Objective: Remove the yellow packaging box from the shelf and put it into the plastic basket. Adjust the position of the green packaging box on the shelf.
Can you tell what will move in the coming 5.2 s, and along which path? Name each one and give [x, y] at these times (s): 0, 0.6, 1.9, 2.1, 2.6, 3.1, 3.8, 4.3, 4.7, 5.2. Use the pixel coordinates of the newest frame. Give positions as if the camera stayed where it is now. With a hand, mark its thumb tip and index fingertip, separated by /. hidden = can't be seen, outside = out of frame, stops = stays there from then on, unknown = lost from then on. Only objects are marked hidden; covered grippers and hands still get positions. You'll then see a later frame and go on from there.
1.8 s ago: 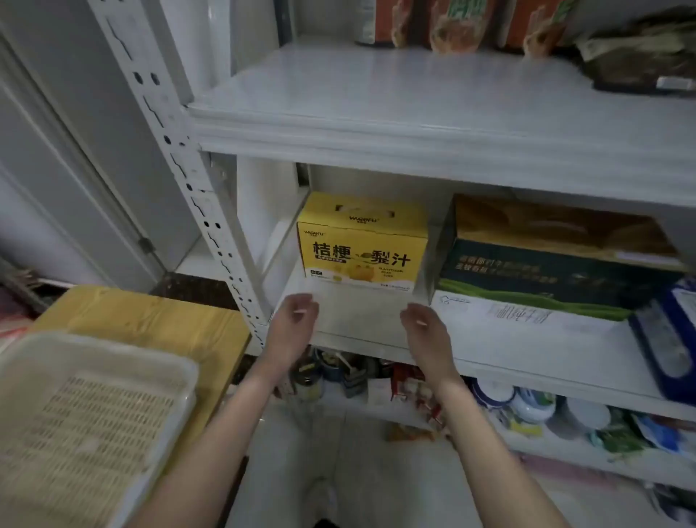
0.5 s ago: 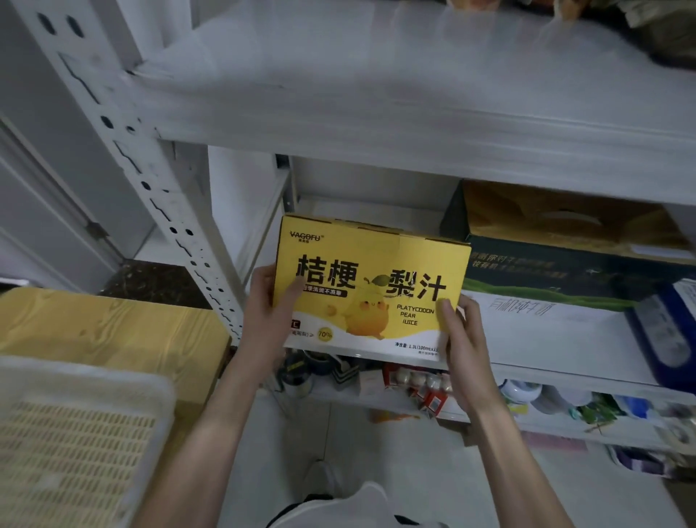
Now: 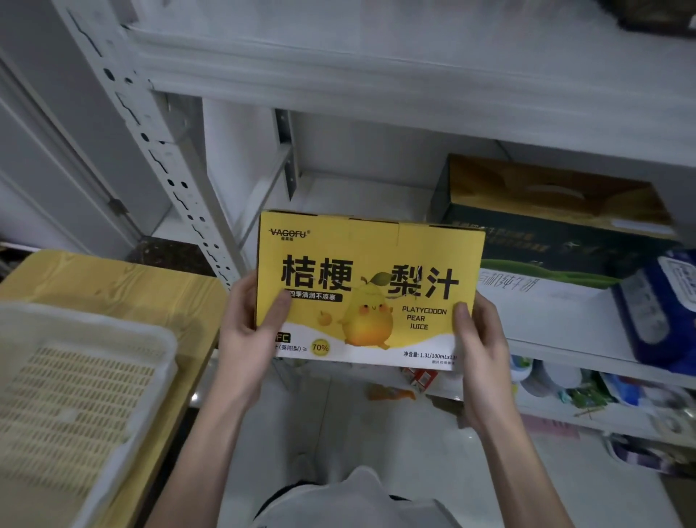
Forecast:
yellow pear juice box: [369, 291] [348, 305] outside outside [32, 396] [31, 399] [37, 393] [37, 393] [37, 393] hidden
left hand: [283, 297]/[269, 275] [262, 322]/[245, 299] outside outside outside outside outside [193, 400]/[202, 384] [473, 483]/[480, 470] [469, 402]/[476, 388]
right hand: [457, 308]/[454, 289] [438, 305]/[436, 288] outside outside [45, 338]/[23, 332] [32, 347]/[28, 330] [17, 347]/[18, 327] [300, 391]/[298, 370] [568, 512]/[571, 487] [604, 446]/[605, 430]

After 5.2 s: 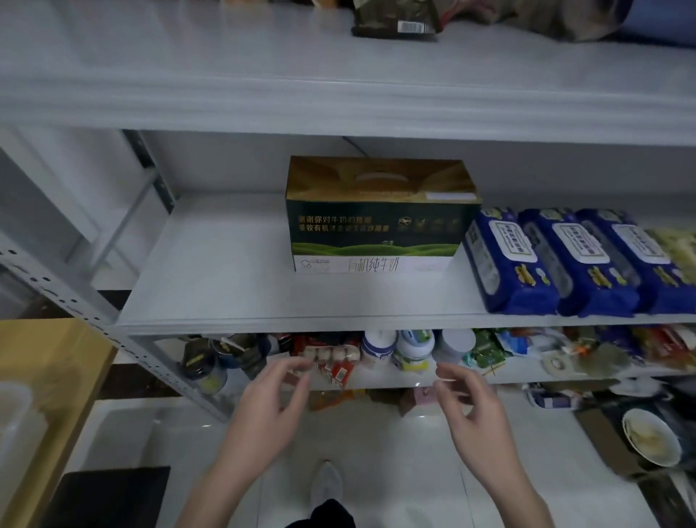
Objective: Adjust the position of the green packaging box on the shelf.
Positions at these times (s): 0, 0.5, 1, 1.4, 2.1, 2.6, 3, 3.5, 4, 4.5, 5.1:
green and gold milk box: [380, 214] [380, 214] [380, 221] [385, 248] [388, 244] [388, 249] [385, 251] [387, 254] [386, 255] [388, 257] [387, 251]
left hand: [309, 377]/[315, 363] [315, 252]/[291, 231] [327, 246]/[301, 230] [329, 284]/[298, 265] [323, 265]/[305, 252] [321, 264]/[300, 257] [315, 254]/[301, 243] [296, 269]/[291, 242] [295, 270]/[290, 245] [298, 278]/[290, 249] [324, 301]/[297, 262]
right hand: [436, 388]/[434, 373] [445, 258]/[464, 245] [428, 241]/[447, 223] [444, 272]/[463, 249] [451, 264]/[461, 247] [457, 259]/[466, 249] [458, 244]/[465, 234] [474, 258]/[470, 242] [474, 262]/[471, 242] [476, 261]/[475, 245] [446, 290]/[462, 254]

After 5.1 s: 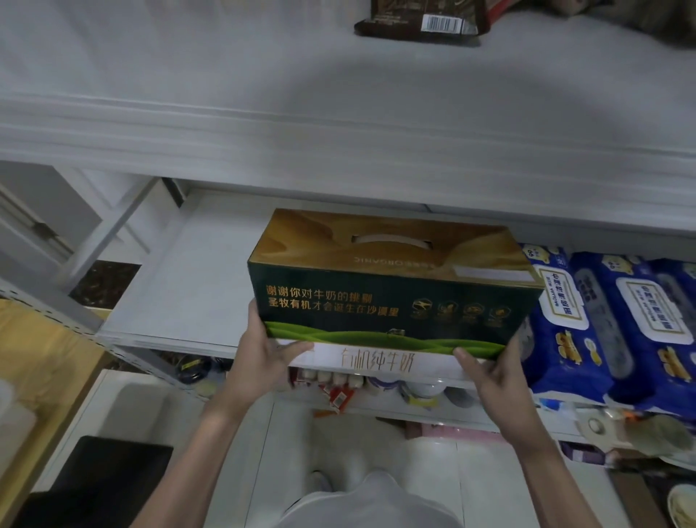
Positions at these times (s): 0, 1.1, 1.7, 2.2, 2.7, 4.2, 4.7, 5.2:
green and gold milk box: [393, 295] [381, 272] [384, 277] [420, 293] [422, 328] [413, 309] [398, 321] [390, 286]
left hand: [308, 349]/[283, 298] [347, 374]/[325, 326] [345, 343]/[326, 314] [389, 384]/[358, 332] [387, 420]/[349, 344] [349, 349]/[348, 303] [347, 396]/[325, 343] [361, 366]/[340, 328]
right hand: [458, 357]/[486, 313] [439, 264]/[443, 254] [357, 351]/[387, 317] [413, 393]/[416, 367] [433, 436]/[429, 397] [462, 377]/[455, 327] [427, 420]/[436, 372] [407, 373]/[409, 342]

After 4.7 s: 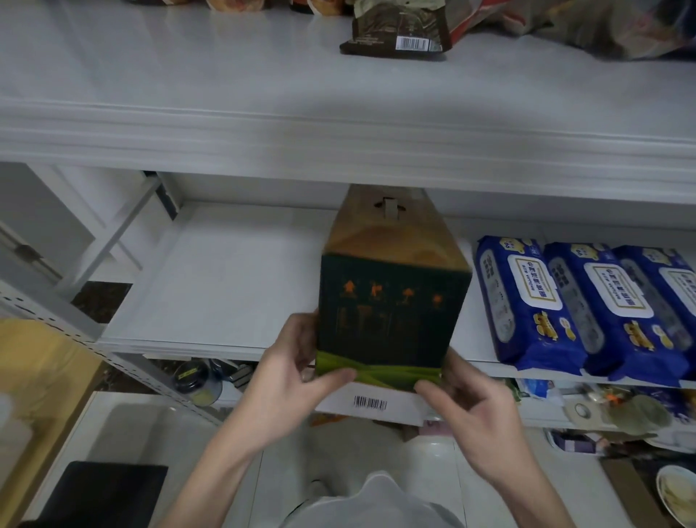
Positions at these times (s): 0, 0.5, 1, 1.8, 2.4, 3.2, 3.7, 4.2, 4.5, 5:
green and gold milk box: [390, 302] [381, 278] [394, 277] [398, 273] [399, 272] [386, 302] [381, 284] [380, 280] [380, 279] [383, 296]
left hand: [348, 372]/[326, 326] [359, 352]/[338, 318] [384, 345]/[349, 315] [321, 253]/[294, 234] [333, 270]/[305, 264] [313, 346]/[283, 307] [305, 299]/[286, 275] [292, 298]/[290, 274] [293, 297]/[288, 271] [304, 340]/[284, 301]
right hand: [421, 390]/[428, 345] [401, 357]/[402, 329] [423, 341]/[422, 325] [432, 346]/[471, 319] [476, 315]/[489, 295] [453, 345]/[488, 319] [464, 310]/[482, 287] [469, 311]/[479, 287] [469, 310]/[479, 284] [460, 342]/[477, 314]

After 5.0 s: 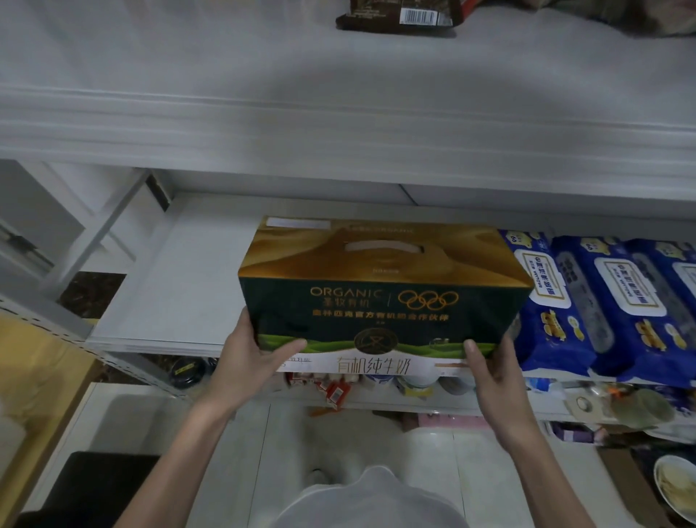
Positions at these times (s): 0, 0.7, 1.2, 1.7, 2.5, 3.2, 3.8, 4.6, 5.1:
green and gold milk box: [383, 295] [373, 266] [371, 270] [378, 273] [389, 279] [391, 273] [388, 273] [377, 274] [378, 275]
left hand: [300, 342]/[279, 300] [349, 355]/[315, 320] [317, 316]/[302, 286] [355, 360]/[333, 326] [352, 349]/[333, 299] [339, 305]/[333, 273] [337, 306]/[331, 274] [350, 352]/[340, 321] [359, 349]/[348, 326]
right hand: [464, 343]/[482, 313] [450, 251]/[459, 234] [304, 352]/[379, 306] [399, 347]/[407, 315] [420, 334]/[418, 311] [440, 312]/[438, 281] [438, 313]/[436, 278] [399, 358]/[403, 323] [405, 341]/[406, 320]

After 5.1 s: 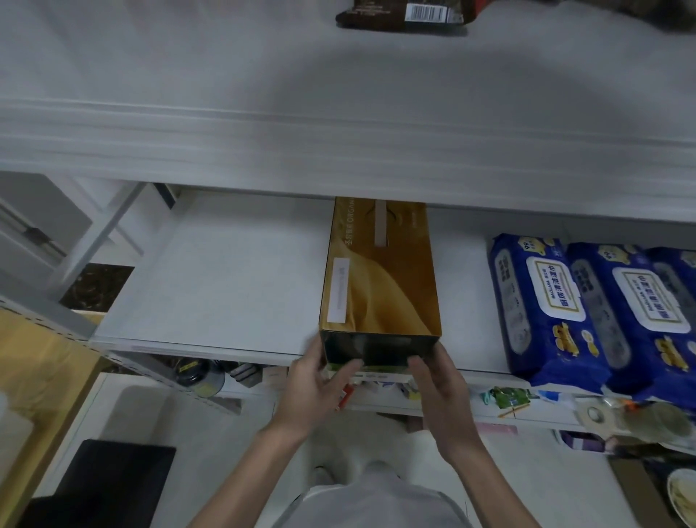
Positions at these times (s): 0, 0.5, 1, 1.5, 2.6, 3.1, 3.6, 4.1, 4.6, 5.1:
green and gold milk box: [381, 283] [375, 267] [374, 271] [375, 266] [376, 268] [386, 307] [378, 323] [377, 323] [378, 326] [379, 282]
left hand: [358, 360]/[349, 335] [414, 357]/[394, 319] [285, 233]/[254, 217] [290, 265]/[272, 265] [284, 246]/[283, 247] [280, 320]/[277, 293] [265, 332]/[258, 308] [266, 331]/[244, 303] [266, 335]/[242, 306] [281, 302]/[252, 270]
right hand: [407, 353]/[409, 330] [462, 288]/[447, 288] [402, 329]/[444, 304] [462, 308]/[465, 290] [474, 249]/[481, 249] [484, 344]/[498, 313] [493, 357]/[503, 321] [491, 361]/[505, 324] [493, 359]/[503, 325] [487, 304]/[495, 288]

